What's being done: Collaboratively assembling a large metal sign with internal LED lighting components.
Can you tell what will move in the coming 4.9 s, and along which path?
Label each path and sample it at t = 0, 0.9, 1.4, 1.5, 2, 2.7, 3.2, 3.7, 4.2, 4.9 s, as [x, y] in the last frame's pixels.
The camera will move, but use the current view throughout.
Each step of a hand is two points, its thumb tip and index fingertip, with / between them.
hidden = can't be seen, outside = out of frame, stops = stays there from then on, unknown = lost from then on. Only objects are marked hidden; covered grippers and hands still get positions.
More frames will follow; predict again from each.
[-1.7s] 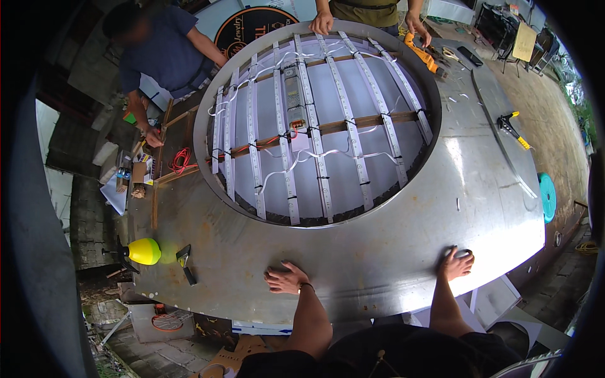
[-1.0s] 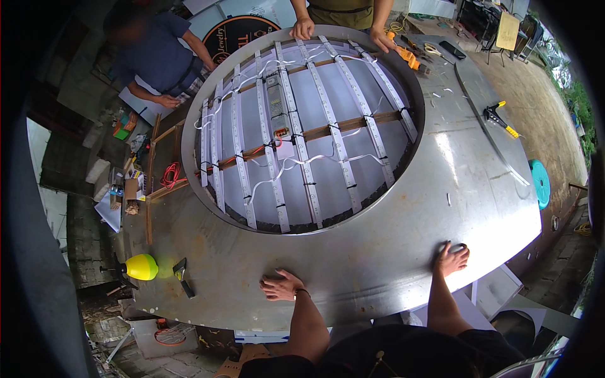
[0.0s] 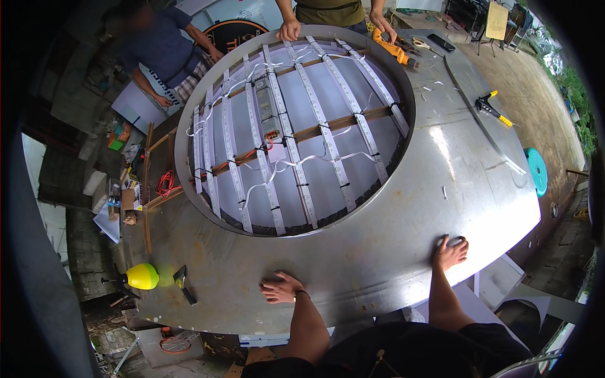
left hand: [275, 272]/[263, 282] [269, 281]/[256, 290] [275, 288]/[253, 299] [278, 287]/[255, 298] [275, 283]/[259, 294] [272, 279]/[260, 288] [276, 273]/[265, 282] stops

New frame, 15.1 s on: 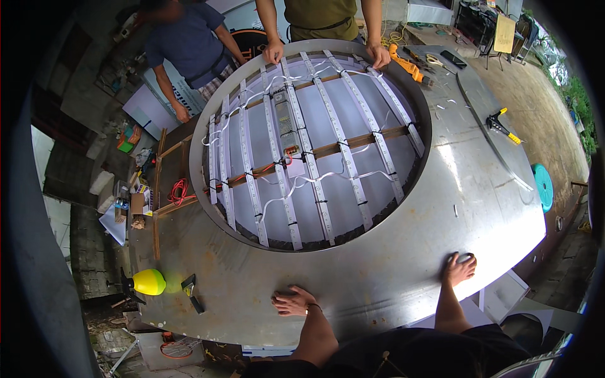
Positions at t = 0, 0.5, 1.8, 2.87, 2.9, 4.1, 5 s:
right hand: [458, 253]/[473, 256] [458, 253]/[473, 255] [458, 253]/[473, 255] [458, 254]/[473, 255] [458, 253]/[473, 256] [457, 250]/[473, 252] [444, 251]/[466, 238]

